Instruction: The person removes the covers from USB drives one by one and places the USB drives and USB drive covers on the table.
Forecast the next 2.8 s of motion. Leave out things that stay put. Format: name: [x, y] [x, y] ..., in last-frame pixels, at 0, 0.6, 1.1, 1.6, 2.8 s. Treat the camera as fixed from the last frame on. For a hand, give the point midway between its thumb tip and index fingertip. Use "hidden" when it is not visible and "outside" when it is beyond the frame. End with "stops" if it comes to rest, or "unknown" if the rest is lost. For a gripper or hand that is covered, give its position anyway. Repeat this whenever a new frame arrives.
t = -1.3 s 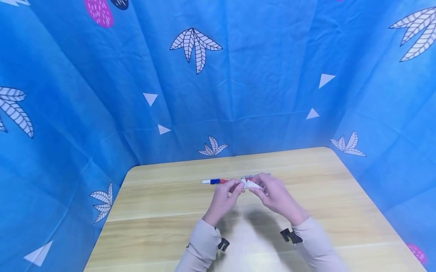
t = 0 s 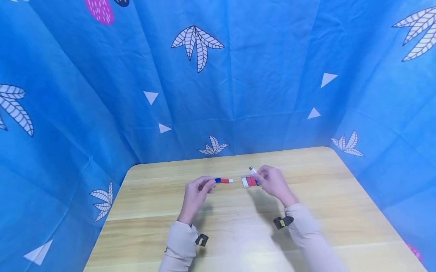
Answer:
white USB drive: [253, 172] [241, 181] stops
white USB drive cover: hidden [222, 192] [220, 186] [226, 184] [236, 180]
left hand: [212, 181] [219, 195] [220, 186] [228, 184] [236, 181]
right hand: [253, 177] [239, 188] [241, 184] [240, 186] [250, 173]

